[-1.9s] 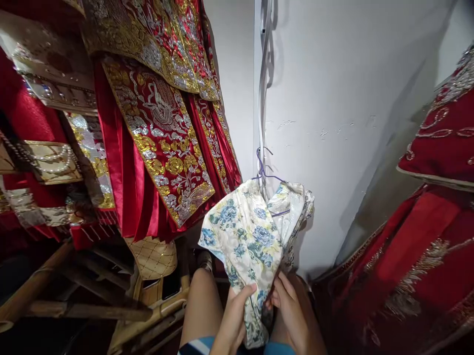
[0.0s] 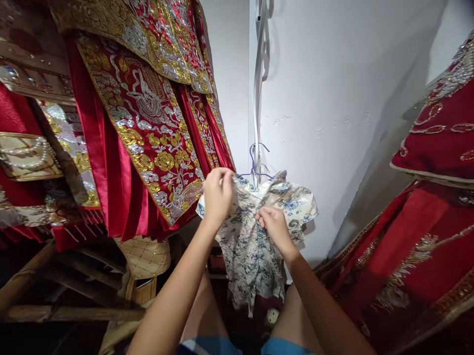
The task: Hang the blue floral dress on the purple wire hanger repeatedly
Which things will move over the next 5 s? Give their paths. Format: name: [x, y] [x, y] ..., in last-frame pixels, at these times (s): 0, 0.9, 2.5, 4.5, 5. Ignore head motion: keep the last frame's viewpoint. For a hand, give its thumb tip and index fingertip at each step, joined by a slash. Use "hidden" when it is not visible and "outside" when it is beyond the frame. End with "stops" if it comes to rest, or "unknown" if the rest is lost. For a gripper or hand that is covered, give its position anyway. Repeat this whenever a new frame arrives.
blue floral dress: [256, 239] [261, 238] [251, 273] [258, 246] [251, 240]
purple wire hanger: [254, 175] [254, 175] [254, 175] [254, 175] [221, 182]
right hand: [260, 210]/[259, 220] [258, 252]/[258, 266] [280, 224]/[284, 221] unknown

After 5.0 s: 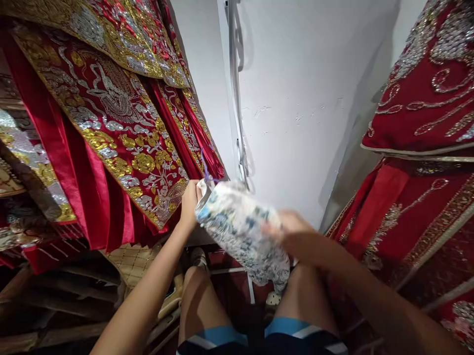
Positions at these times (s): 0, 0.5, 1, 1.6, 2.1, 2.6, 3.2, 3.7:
blue floral dress: [243, 232] [250, 230] [255, 229] [251, 224] [250, 235] [245, 230] [236, 232] [239, 219]
purple wire hanger: [207, 179] [236, 169] [265, 158] [256, 164] [243, 175] stops
right hand: [259, 226]/[259, 235] [264, 215]/[257, 212] [313, 188]/[310, 193] [311, 186]/[308, 191] [310, 201]/[302, 202] unknown

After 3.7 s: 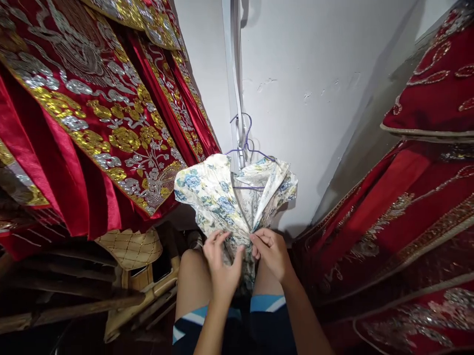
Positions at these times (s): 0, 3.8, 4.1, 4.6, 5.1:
blue floral dress: [236, 207] [265, 232] [251, 226] [244, 214] [246, 234]
left hand: [235, 246]/[226, 234] [207, 216]/[204, 221] [191, 196]/[198, 195] [197, 185]/[204, 185] [211, 171]/[217, 171]
right hand: [250, 235]/[252, 245] [309, 181]/[308, 192] [270, 178]/[268, 177] [267, 180]/[269, 186] [276, 199]/[277, 177]

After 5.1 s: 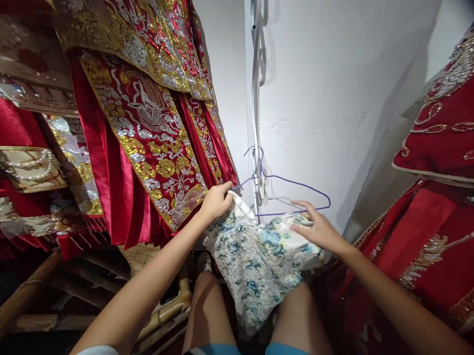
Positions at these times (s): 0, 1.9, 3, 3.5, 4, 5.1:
blue floral dress: [259, 258] [270, 244] hidden hidden [245, 237] [257, 232]
purple wire hanger: [267, 187] [263, 177] hidden hidden [253, 178] [253, 178]
right hand: [291, 225]/[292, 203] [334, 190]/[319, 195] [340, 288]/[315, 292] [308, 288]/[286, 297] [262, 254]/[259, 259] [254, 269]/[259, 282]

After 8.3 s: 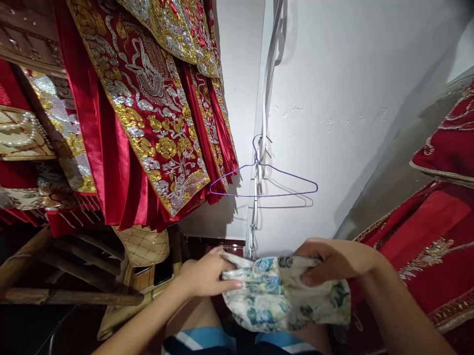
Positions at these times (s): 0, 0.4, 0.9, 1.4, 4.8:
blue floral dress: [281, 293] [242, 250] [250, 233] [255, 231] [253, 230]
right hand: [305, 284]/[313, 288] [271, 204]/[265, 189] [282, 204]/[288, 211] [297, 189]/[305, 167] [291, 205]/[276, 205]

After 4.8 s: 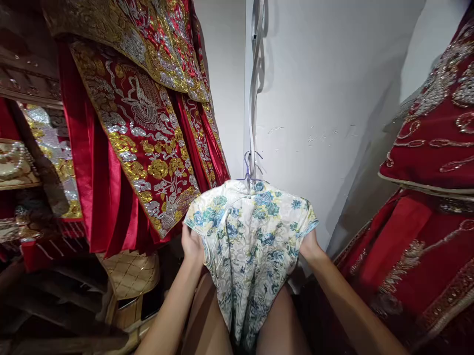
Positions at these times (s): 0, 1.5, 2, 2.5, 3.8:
blue floral dress: [249, 247] hidden hidden [241, 232] [252, 237]
right hand: [283, 217]/[270, 219] [304, 328]/[265, 314] [278, 275]/[269, 281] [253, 264]/[255, 281] [256, 195]/[256, 202]

